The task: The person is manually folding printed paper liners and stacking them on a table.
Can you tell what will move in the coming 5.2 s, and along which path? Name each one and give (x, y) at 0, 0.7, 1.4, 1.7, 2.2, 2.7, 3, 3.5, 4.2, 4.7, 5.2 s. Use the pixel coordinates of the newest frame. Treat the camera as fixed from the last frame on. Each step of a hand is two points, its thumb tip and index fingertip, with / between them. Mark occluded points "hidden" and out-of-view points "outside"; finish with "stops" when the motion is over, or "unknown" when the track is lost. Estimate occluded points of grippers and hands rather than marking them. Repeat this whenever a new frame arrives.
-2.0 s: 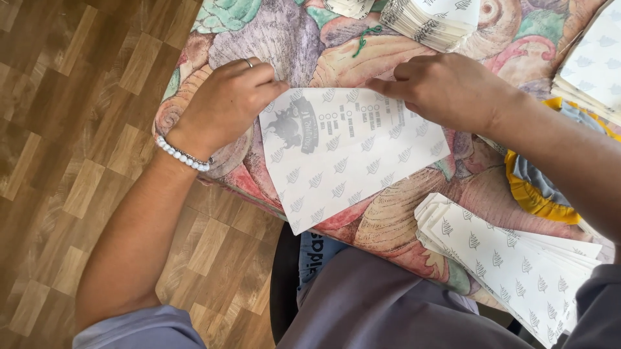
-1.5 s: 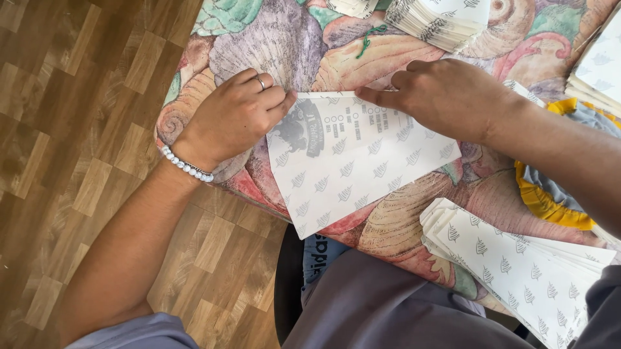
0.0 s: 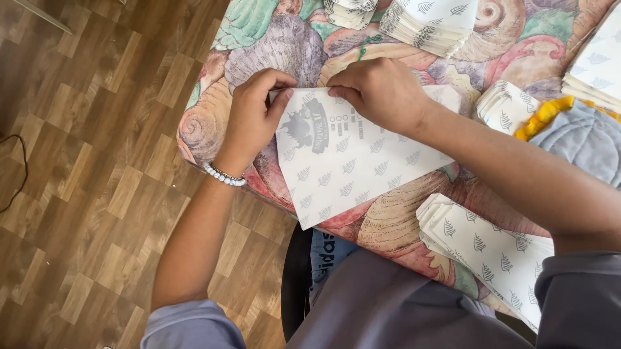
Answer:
left hand: (292, 92)/(294, 84) (289, 97)/(287, 74) (296, 91)/(309, 89) (289, 102)/(311, 89) (297, 112)/(314, 94) (307, 112)/(323, 91) (300, 111)/(325, 88) (298, 115)/(330, 93) (302, 111)/(336, 91) (308, 110)/(333, 92) (329, 119)/(346, 89)
right hand: (332, 92)/(332, 85) (335, 91)/(334, 88) (356, 88)/(345, 90) (373, 94)/(357, 97) (390, 102)/(372, 101) (443, 92)/(411, 89) (436, 97)/(407, 89) (431, 102)/(394, 95) (444, 97)/(438, 104) (384, 101)/(361, 89) (438, 98)/(416, 86)

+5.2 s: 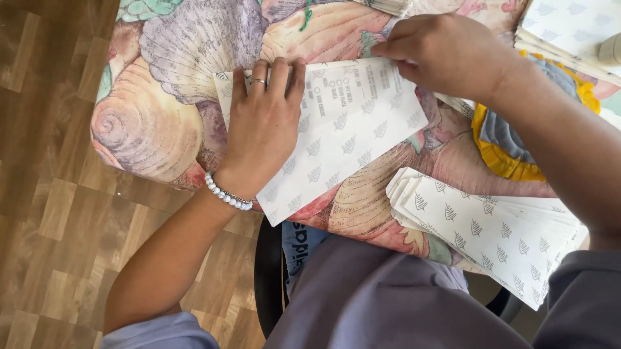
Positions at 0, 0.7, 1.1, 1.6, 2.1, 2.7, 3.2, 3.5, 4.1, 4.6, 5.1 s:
white leaf-printed paper liner: (318, 128) (318, 129) (322, 126) (309, 130) (311, 132) (310, 125) (354, 1) (327, 86) (322, 116) (308, 111) (341, 118)
left hand: (283, 97)/(298, 60) (284, 101)/(317, 66) (287, 99)/(319, 66) (281, 105)/(294, 69) (296, 109)/(303, 69) (349, 97)/(345, 43) (300, 26)/outside (200, 136)/outside (238, 121)/(245, 109) (240, 125)/(245, 109) (272, 167)/(279, 163)
right hand: (399, 63)/(375, 52) (397, 70)/(366, 63) (442, 53)/(436, 51) (363, 94)/(355, 74) (359, 84)/(354, 79) (410, 54)/(404, 11) (403, 35)/outside (428, 41)/outside (318, 62)/(283, 53) (294, 134)/(288, 122) (330, 186)/(317, 176)

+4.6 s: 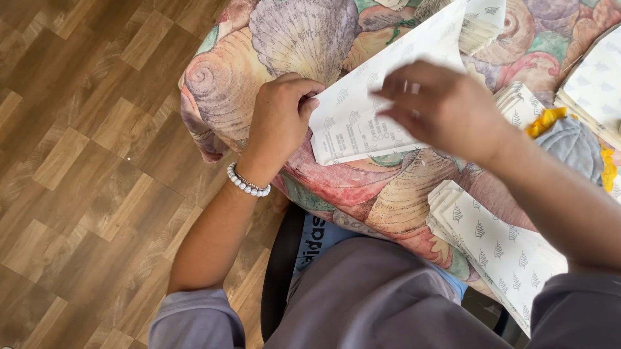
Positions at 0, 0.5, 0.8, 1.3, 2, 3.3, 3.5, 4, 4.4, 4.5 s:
white leaf-printed paper liner: (388, 102) (414, 115) (424, 114) (416, 118) (417, 115) (411, 123) stops
left hand: (315, 103)/(326, 90) (338, 145)/(347, 142) (344, 164)/(346, 159) (342, 162)/(344, 154) (338, 162)/(341, 154) (339, 163)/(353, 155) (335, 161)/(353, 154) (341, 166)/(352, 157) (345, 161)/(350, 162) (345, 159)/(348, 163)
right hand: (375, 116)/(374, 104) (385, 174)/(374, 163) (388, 181)/(382, 170) (382, 154)/(377, 142) (365, 156)/(367, 153) (435, 148)/(430, 145) (449, 145)/(437, 143) (437, 146)/(428, 143) (453, 144)/(431, 142) (456, 144)/(435, 140)

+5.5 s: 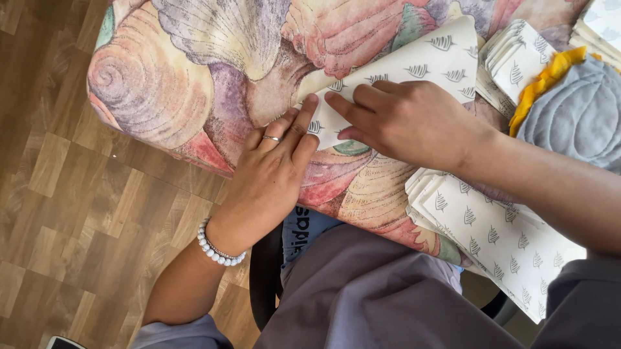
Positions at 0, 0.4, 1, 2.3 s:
white leaf-printed paper liner: (388, 92) (373, 90) (379, 96) (374, 95)
left hand: (301, 154)/(305, 155) (300, 148)/(309, 151) (290, 153)/(357, 132) (319, 144)/(346, 124)
right hand: (344, 132)/(332, 101) (364, 97)/(364, 73) (442, 118)/(417, 116) (371, 104)/(365, 52)

